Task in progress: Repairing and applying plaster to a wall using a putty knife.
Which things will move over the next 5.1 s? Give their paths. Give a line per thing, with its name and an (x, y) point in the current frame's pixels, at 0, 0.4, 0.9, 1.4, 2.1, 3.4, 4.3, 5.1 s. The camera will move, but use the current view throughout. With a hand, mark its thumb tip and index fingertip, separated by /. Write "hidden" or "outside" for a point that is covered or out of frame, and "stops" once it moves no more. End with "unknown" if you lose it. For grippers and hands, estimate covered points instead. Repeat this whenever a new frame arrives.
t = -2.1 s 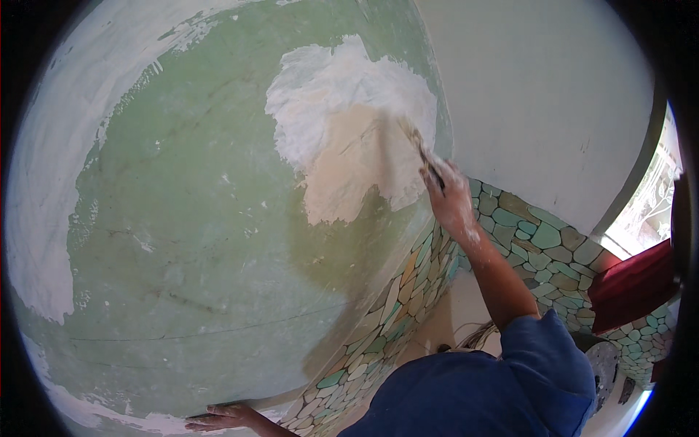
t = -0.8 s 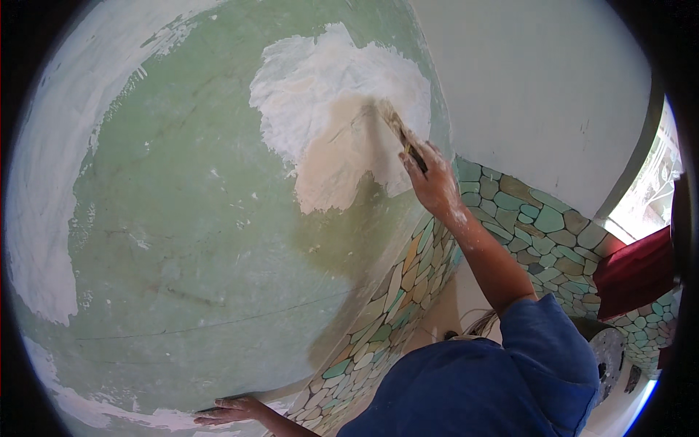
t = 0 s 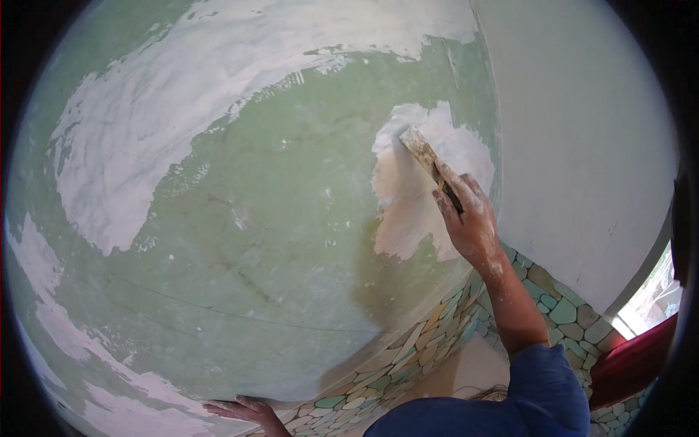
putty knife with dark handle: (433, 169) (407, 92) (378, 8) (348, 39) (305, 18) (346, 294) (302, 354) outside
right hand: (438, 196)/(441, 166) (417, 112)/(418, 84) (390, 24)/(388, 6) (367, 58)/(362, 31) (323, 37)/(321, 12) (352, 311)/(342, 276) (304, 367)/(301, 341) outside/(323, 435)

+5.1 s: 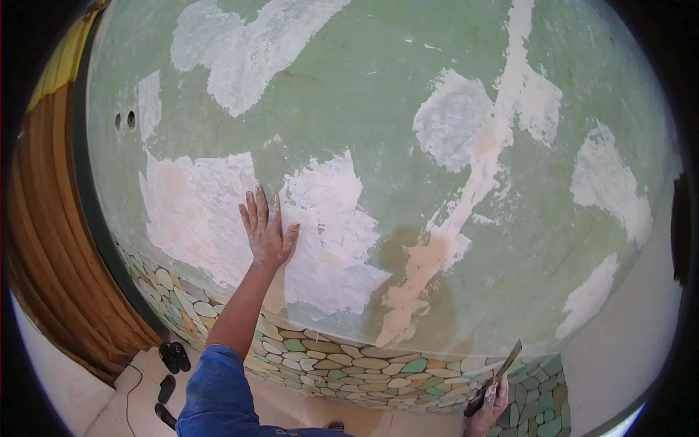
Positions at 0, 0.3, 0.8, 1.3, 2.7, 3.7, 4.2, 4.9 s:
putty knife with dark handle: (495, 379) outside (447, 400) (390, 357) (381, 276) (486, 150) (392, 85) (272, 11)
left hand: (298, 224)/(275, 193) (299, 227)/(279, 198) (270, 250)/(260, 218) (247, 222)/(227, 183) (280, 213)/(270, 174) unknown
right hand: (493, 385)/(503, 369) (485, 429)/(490, 417) (444, 407)/(460, 389) (383, 362)/(399, 346) (375, 296)/(395, 275) (475, 168)/(494, 154) (394, 102)/(411, 80) (277, 22)/(286, 10)

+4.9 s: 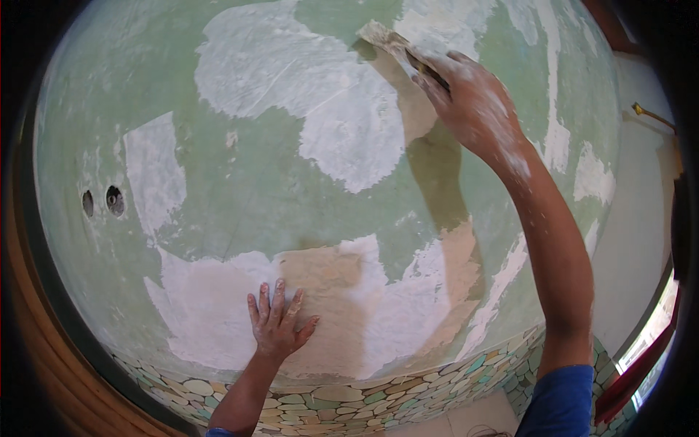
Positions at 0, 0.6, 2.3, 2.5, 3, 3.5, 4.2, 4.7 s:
putty knife with dark handle: (407, 57) (285, 63) (553, 212) (510, 338) (484, 421) (526, 415) (544, 239) (554, 168)
left hand: (315, 317)/(301, 290) (318, 315)/(305, 290) outside outside outside outside outside outside
right hand: (428, 78)/(424, 61) (314, 81)/(307, 67) (553, 235)/(560, 211) (510, 326)/(507, 319) (488, 409)/(482, 416) (527, 409)/(528, 404) (545, 258)/(549, 243) (556, 184)/(558, 174)

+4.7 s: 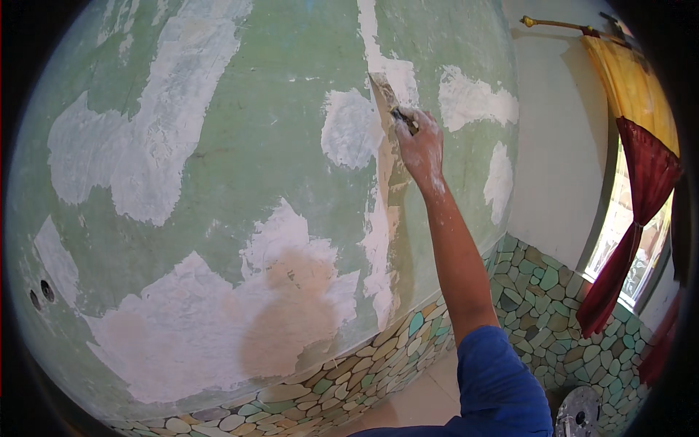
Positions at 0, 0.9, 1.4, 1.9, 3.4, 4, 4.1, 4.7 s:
putty knife with dark handle: (394, 107) (394, 65) (387, 5) outside (386, 350) (409, 347) (410, 346) (397, 350)
left hand: outside outside outside/(291, 433) (304, 427)/(301, 420) (356, 349)/(354, 339) (382, 316)/(385, 313) (379, 312)/(381, 307) (358, 319)/(353, 306)
right hand: (401, 124)/(403, 112) (404, 82)/(406, 74) (393, 10)/(399, 10) outside (393, 366)/(399, 346) (415, 364)/(419, 346) (416, 363)/(419, 345) (407, 366)/(410, 349)

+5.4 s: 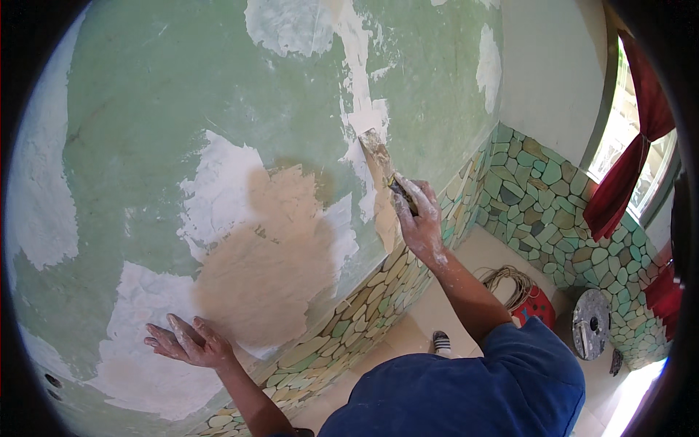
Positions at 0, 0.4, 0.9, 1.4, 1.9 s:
putty knife with dark handle: (389, 174) (388, 182) (384, 169) (381, 88) outside
right hand: (400, 201)/(401, 179) (397, 204)/(399, 185) (394, 194)/(393, 172) (393, 117)/(392, 91) (376, 5)/outside

